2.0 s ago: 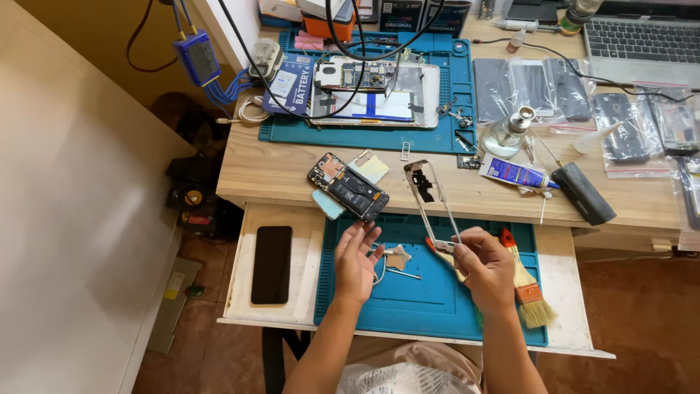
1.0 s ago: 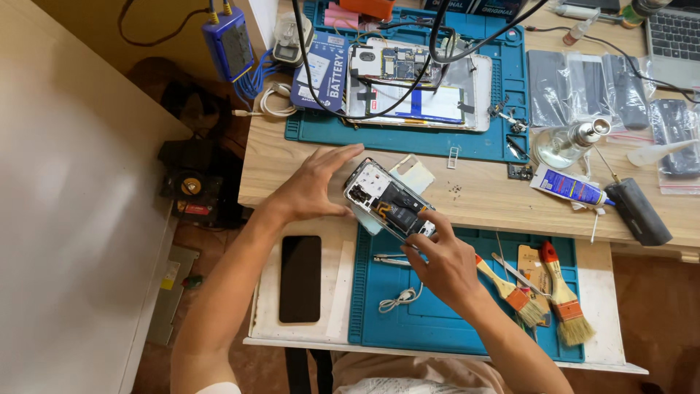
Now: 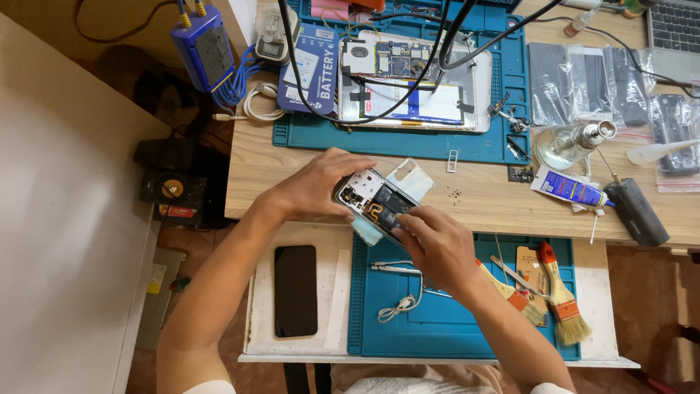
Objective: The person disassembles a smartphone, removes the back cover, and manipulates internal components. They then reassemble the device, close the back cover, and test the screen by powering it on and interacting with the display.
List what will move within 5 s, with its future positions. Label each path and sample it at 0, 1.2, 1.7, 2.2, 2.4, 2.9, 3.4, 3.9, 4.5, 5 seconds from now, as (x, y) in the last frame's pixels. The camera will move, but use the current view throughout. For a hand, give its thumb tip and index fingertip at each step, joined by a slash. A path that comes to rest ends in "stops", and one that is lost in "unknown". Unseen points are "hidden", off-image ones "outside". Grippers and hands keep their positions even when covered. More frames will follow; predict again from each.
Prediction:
opened smartphone with exposed battery and black screen: (383, 206) (383, 204) (384, 207) (386, 207) (385, 207) (387, 211) (391, 235) (430, 238) (419, 241) (404, 235)
silver phone midframe: (383, 205) (383, 203) (384, 206) (387, 206) (385, 206) (388, 211) (394, 236) (434, 240) (424, 243) (409, 236)
left hand: (355, 225)/(378, 169) (358, 220)/(377, 168) (357, 217)/(378, 165) (360, 208)/(350, 144) (348, 236)/(334, 202) (389, 250)/(399, 230) (364, 244)/(385, 212) (378, 241)/(436, 202) (372, 245)/(424, 205) (397, 238)/(409, 201)
right hand: (401, 235)/(399, 229) (408, 231)/(392, 218) (400, 252)/(414, 207) (400, 249)/(411, 204) (402, 249)/(411, 200) (402, 254)/(419, 197) (409, 288)/(447, 241) (439, 294)/(508, 249) (431, 305)/(498, 251) (460, 276)/(467, 237)

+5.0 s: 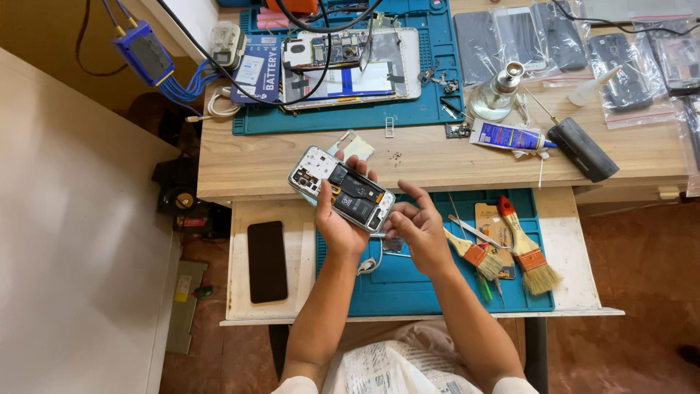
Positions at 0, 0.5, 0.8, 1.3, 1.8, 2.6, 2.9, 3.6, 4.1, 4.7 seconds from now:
opened smartphone with exposed battery and black screen: (341, 189) (345, 191) (348, 192) (351, 194) (344, 192) (399, 235) (401, 237) (404, 239) (402, 231) (392, 222)
silver phone midframe: (341, 188) (345, 190) (348, 191) (351, 193) (344, 191) (399, 234) (401, 236) (404, 238) (402, 230) (392, 221)
left hand: (324, 187)/(341, 160) (332, 190)/(343, 162) (336, 192)/(348, 162) (342, 196)/(362, 165) (332, 194)/(344, 162) (405, 222)/(436, 236) (396, 211)/(439, 237) (400, 209)/(440, 240) (393, 198)/(406, 219) (379, 190)/(390, 211)
right hand: (396, 221)/(405, 188) (394, 219)/(393, 196) (396, 217)/(388, 212) (403, 212)/(396, 224) (373, 237)/(375, 247) (433, 200)/(426, 212) (439, 199)/(428, 210) (441, 194)/(425, 201) (436, 197)/(429, 206) (416, 204)/(414, 213)

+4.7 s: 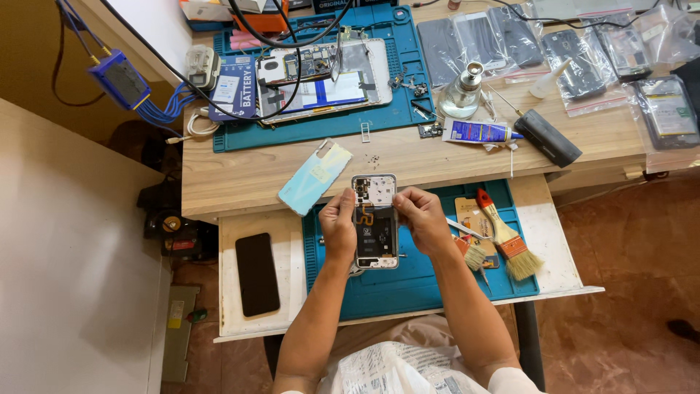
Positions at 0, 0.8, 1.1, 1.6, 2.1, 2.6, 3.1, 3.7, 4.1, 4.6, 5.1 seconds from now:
opened smartphone with exposed battery and black screen: (375, 222) (350, 207) (346, 205) (334, 202) (336, 174) (354, 193) (359, 187) (365, 197) (362, 196) (363, 201) (370, 199)
silver phone midframe: (375, 221) (350, 206) (346, 204) (334, 202) (336, 174) (354, 192) (359, 186) (365, 197) (362, 196) (363, 200) (370, 198)
left hand: (358, 192)/(370, 210) (319, 186)/(334, 206) (310, 188)/(326, 201) (328, 188)/(344, 186) (317, 159)/(337, 157) (318, 180)/(340, 192) (334, 177)/(352, 172) (376, 216)/(362, 169) (370, 219)/(359, 174) (362, 198)/(350, 182) (368, 198)/(351, 184)
right hand: (398, 203)/(396, 213) (378, 216)/(377, 227) (377, 221)/(379, 234) (339, 257)/(350, 229) (351, 221)/(357, 203) (382, 200)/(379, 204) (379, 209)/(379, 207) (381, 219)/(381, 223) (373, 227)/(376, 224) (392, 218)/(383, 201) (402, 204)/(391, 193)

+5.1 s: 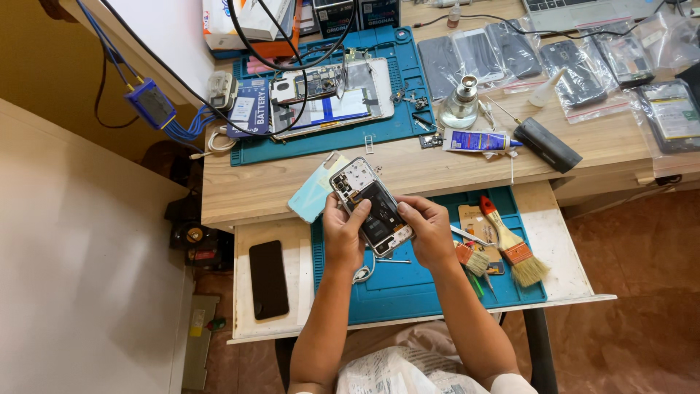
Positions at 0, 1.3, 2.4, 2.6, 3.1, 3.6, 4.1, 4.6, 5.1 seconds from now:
opened smartphone with exposed battery and black screen: (371, 206) (384, 161) (363, 222) (361, 197) (365, 204) (371, 210) (379, 216) (385, 222) (381, 230)
silver phone midframe: (371, 205) (384, 161) hidden hidden hidden hidden hidden hidden hidden
left hand: (368, 205)/(353, 192) (377, 159)/(395, 156) (346, 207)/(375, 197) (363, 194)/(347, 174) (368, 203)/(347, 184) (381, 211)/(357, 187) (391, 217)/(369, 189) (396, 225)/(380, 194) (391, 237)/(384, 200)
right hand: (402, 210)/(392, 201) (390, 209)/(398, 177) (391, 212)/(371, 221) (397, 197)/(388, 189) (389, 202)/(383, 201) (392, 206)/(386, 199) (401, 196)/(394, 179) (411, 194)/(404, 182) (415, 207)/(405, 195)

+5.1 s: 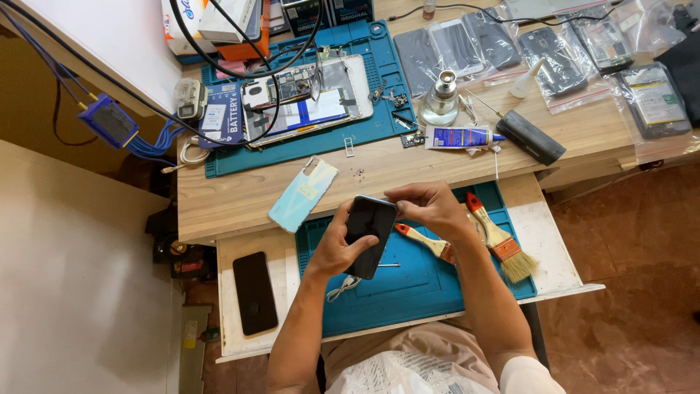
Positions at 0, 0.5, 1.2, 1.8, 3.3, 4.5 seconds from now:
opened smartphone with exposed battery and black screen: (366, 236) (374, 246) (373, 257) (362, 249) (352, 211) (347, 212)
left hand: (376, 243)/(367, 205) (383, 258)/(384, 220) (383, 269)/(389, 235) (376, 259)/(385, 224) (364, 207)/(322, 189) (370, 209)/(308, 189)
right hand: (400, 210)/(388, 198) (395, 222)/(382, 215) (392, 233)/(390, 235) (394, 212)/(382, 208) (379, 222)/(371, 220) (378, 230)/(367, 220)

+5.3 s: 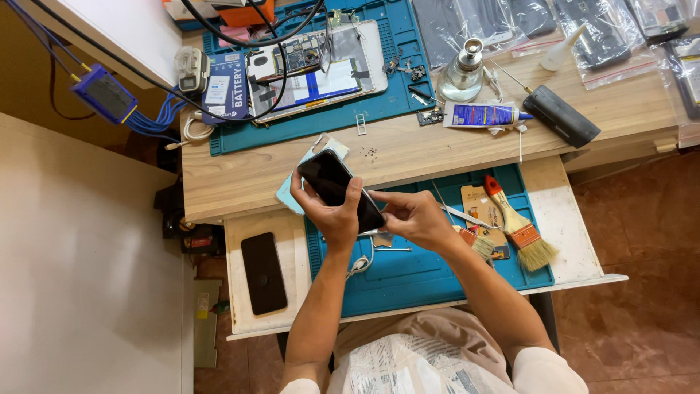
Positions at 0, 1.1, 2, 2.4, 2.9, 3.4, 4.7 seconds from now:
opened smartphone with exposed battery and black screen: (341, 192) (335, 193) (332, 192) (343, 181) (347, 176) (350, 180) (358, 181)
silver phone midframe: hidden hidden (336, 185) (346, 174) (349, 169) (356, 173) (365, 170)
left hand: (360, 185)/(302, 174) (349, 182)/(294, 174) (328, 180)/(294, 182) (334, 167)/(305, 170) (338, 163)/(317, 166) (349, 176)/(316, 165) (332, 189)/(316, 169)
right hand: (388, 223)/(372, 198) (385, 227)/(373, 181) (384, 221)/(381, 181) (391, 211)/(394, 176) (392, 208)/(381, 187) (392, 205)/(379, 193) (402, 198)/(392, 190)

